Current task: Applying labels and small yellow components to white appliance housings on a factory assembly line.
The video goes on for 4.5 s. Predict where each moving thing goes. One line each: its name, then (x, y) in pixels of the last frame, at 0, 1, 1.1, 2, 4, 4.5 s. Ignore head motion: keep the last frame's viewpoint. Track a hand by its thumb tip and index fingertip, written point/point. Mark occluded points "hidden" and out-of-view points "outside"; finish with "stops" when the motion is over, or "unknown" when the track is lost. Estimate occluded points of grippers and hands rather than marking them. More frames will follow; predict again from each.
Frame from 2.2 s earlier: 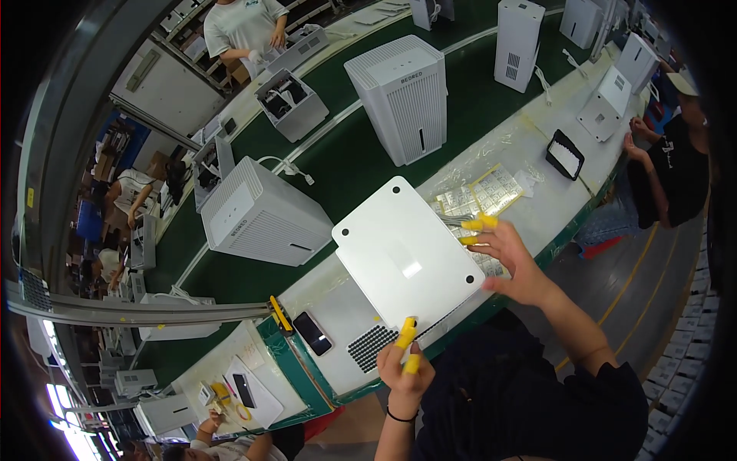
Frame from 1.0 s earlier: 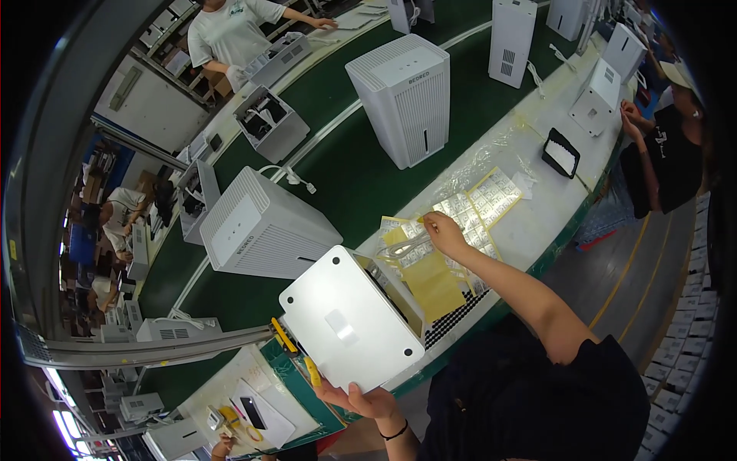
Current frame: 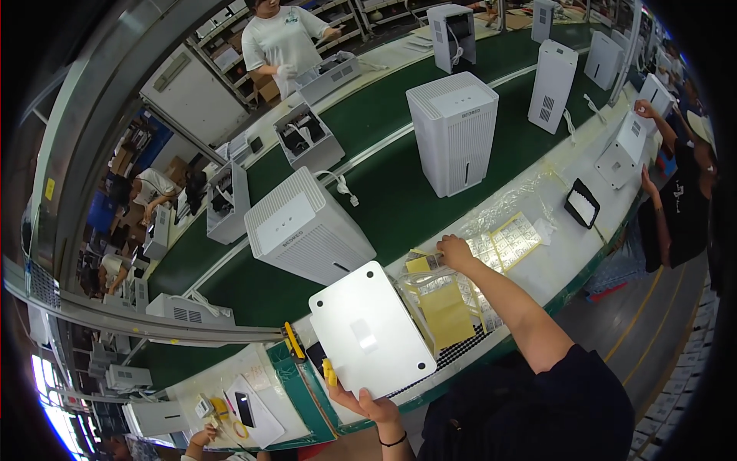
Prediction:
white appliance housing: (371, 331) (359, 345) (359, 345) (353, 340) (262, 296) (246, 266)
yellow label backing sheet: (444, 309) (463, 381) (458, 385) (445, 409) (387, 432) (391, 397)
silver rating label: hidden hidden hidden (359, 347) (238, 275) (218, 254)
left hand: (363, 393)/(328, 371) (462, 399)/(448, 378) (454, 401)/(443, 382) (419, 407)/(415, 391) (359, 428)/(360, 409) (362, 380)/(372, 372)
right hand: (442, 260)/(442, 251) (478, 395)/(482, 380) (469, 392)/(473, 383) (355, 342)/(337, 329) (246, 271)/(250, 236) (253, 258)/(253, 235)

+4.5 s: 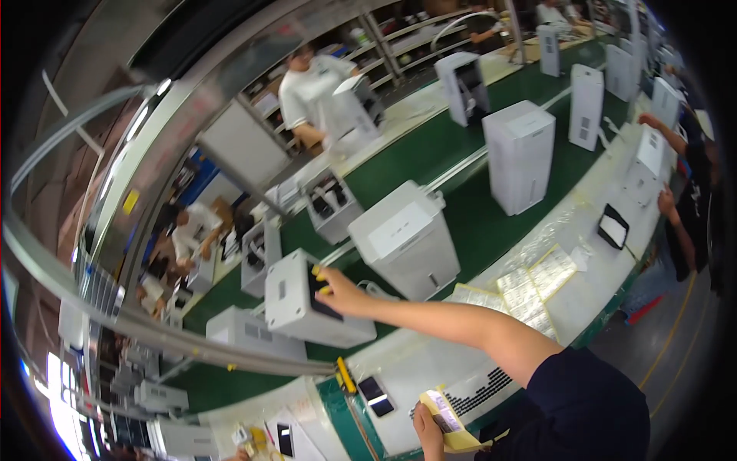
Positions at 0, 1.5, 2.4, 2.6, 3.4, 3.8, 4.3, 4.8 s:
white appliance housing: (313, 300) (347, 275) stops
white appliance housing: (518, 156) (583, 192) (454, 373) (475, 356) (491, 333) (485, 330) stops
yellow label backing sheet: (449, 422) (467, 383) hidden hidden (432, 390) (429, 389) (476, 431) (497, 421)
silver rating label: (282, 289) (320, 257) stops
left hand: (421, 408)/(430, 400) (524, 327)/(533, 317) (397, 414)/(370, 405) (457, 368)/(414, 362) (430, 389)/(415, 396) (426, 395)/(413, 387) (472, 437)/(430, 422) (502, 418)/(473, 398)
right hand: (319, 293)/(319, 271) (586, 136)/(597, 155) (481, 307)/(471, 299) (490, 302)/(485, 297) (538, 322)/(538, 321) (550, 286)/(546, 281) (489, 415)/(485, 404) (501, 413)/(502, 402)

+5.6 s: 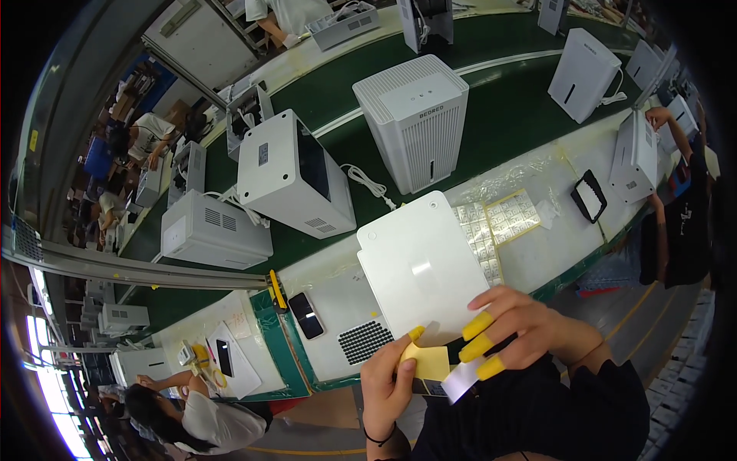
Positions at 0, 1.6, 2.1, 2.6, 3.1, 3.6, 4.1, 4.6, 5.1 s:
white appliance housing: (424, 270) (400, 278) (397, 283) (396, 291) stops
yellow label backing sheet: (428, 368) hidden (450, 377) (423, 390) (324, 334) (308, 320) stops
silver rating label: (461, 379) (407, 294) (403, 297) (400, 291) stops
right hand: (476, 357)/(484, 358) (394, 288)/(376, 269) (386, 294)/(371, 279) (372, 276)/(358, 250) (384, 432)/(380, 428) (390, 350)/(385, 337) (385, 343)/(381, 328) (377, 353)/(377, 351) (368, 354)/(366, 359)

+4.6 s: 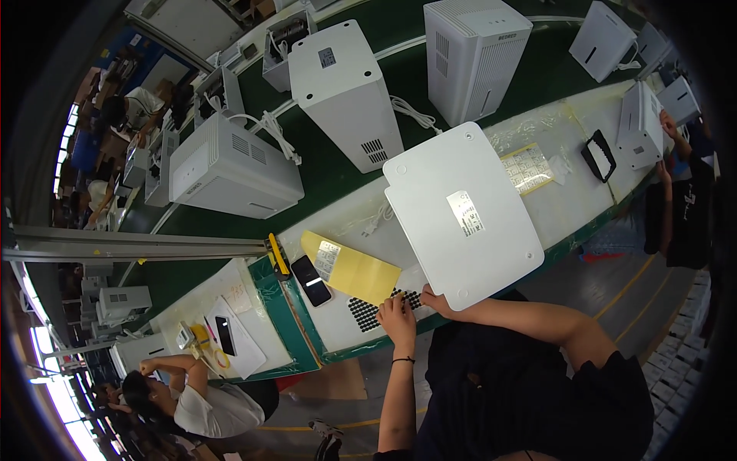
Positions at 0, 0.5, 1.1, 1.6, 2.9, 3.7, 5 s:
white appliance housing: (463, 214) (463, 214) (441, 232) (433, 234) (446, 211) (439, 233) (431, 241)
left hand: (405, 304)/(402, 295) (412, 300)/(411, 300) (402, 292)/(394, 291) (360, 265)/(357, 268) (388, 213)/(375, 189) (394, 305)/(352, 302) (440, 323)/(438, 311)
right hand: (428, 299)/(428, 297) (500, 261)/(510, 261) (462, 153)/(464, 146) (446, 159)/(453, 115) (448, 140)/(440, 116) (517, 256)/(524, 243) (513, 295)/(514, 279)

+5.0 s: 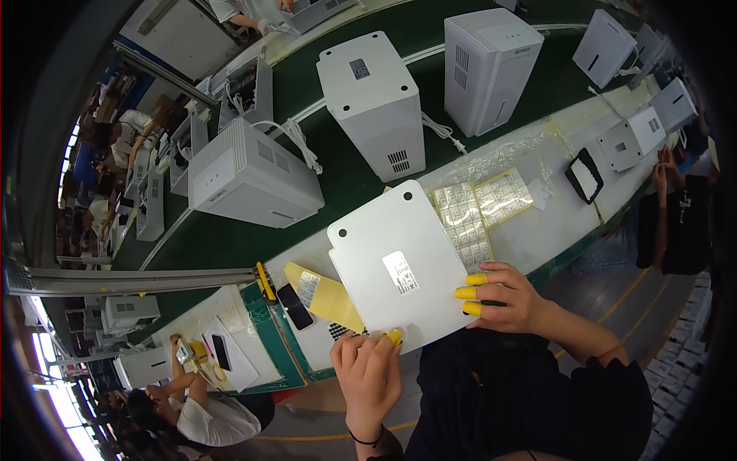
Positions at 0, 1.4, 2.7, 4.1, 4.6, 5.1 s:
white appliance housing: (401, 270) (380, 269) (216, 246) (207, 192) (225, 181) (225, 181)
white appliance housing: (489, 71) (489, 71) (489, 71) (489, 71) (489, 71) (509, 67)
silver rating label: (401, 272) (373, 280) (225, 268) (185, 180) (193, 165) (193, 165)
left hand: (395, 350)/(389, 341) (365, 323)/(370, 303) (233, 266)/(239, 242) (303, 290)/(308, 280) (330, 293)/(337, 286) (371, 293)/(375, 285)
right hand: (470, 326)/(468, 312) (373, 249)/(370, 201) (200, 241)/(195, 210) (201, 178)/(203, 152) (302, 203)/(289, 188) (543, 52)/(560, 60)

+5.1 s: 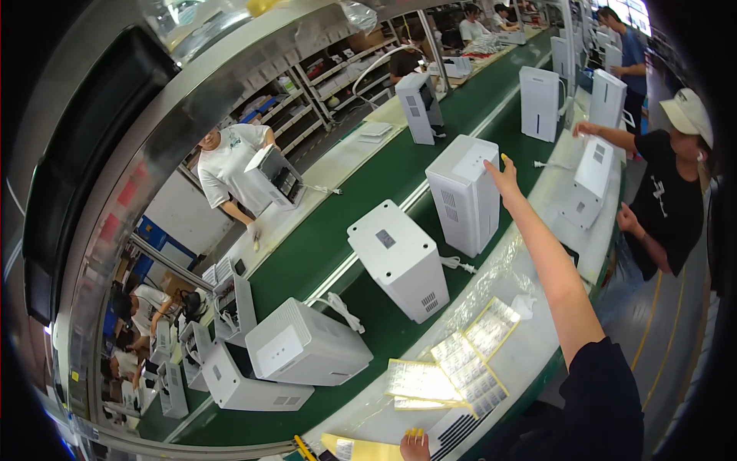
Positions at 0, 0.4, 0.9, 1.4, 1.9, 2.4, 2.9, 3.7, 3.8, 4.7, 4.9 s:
white appliance housing: (466, 194) (469, 189) (512, 213) (515, 249) (519, 238) (554, 269) (418, 419) (376, 442) stops
left hand: (416, 437)/(418, 430) (463, 406)/(466, 400) (486, 281)/(498, 286) (498, 276)/(512, 268) (491, 299)/(499, 290) (510, 329)/(484, 293) outside outside outside (449, 437)/(447, 428) (449, 438)/(447, 428)
right hand: (486, 163)/(503, 158) (484, 154)/(492, 149) (540, 215)/(541, 191) (556, 254)/(552, 242) (603, 299)/(590, 276) (593, 291)/(577, 283) (427, 352)/(410, 354) (453, 406)/(448, 403) (458, 408)/(453, 405) (453, 415)/(452, 413) (406, 406)/(407, 400)

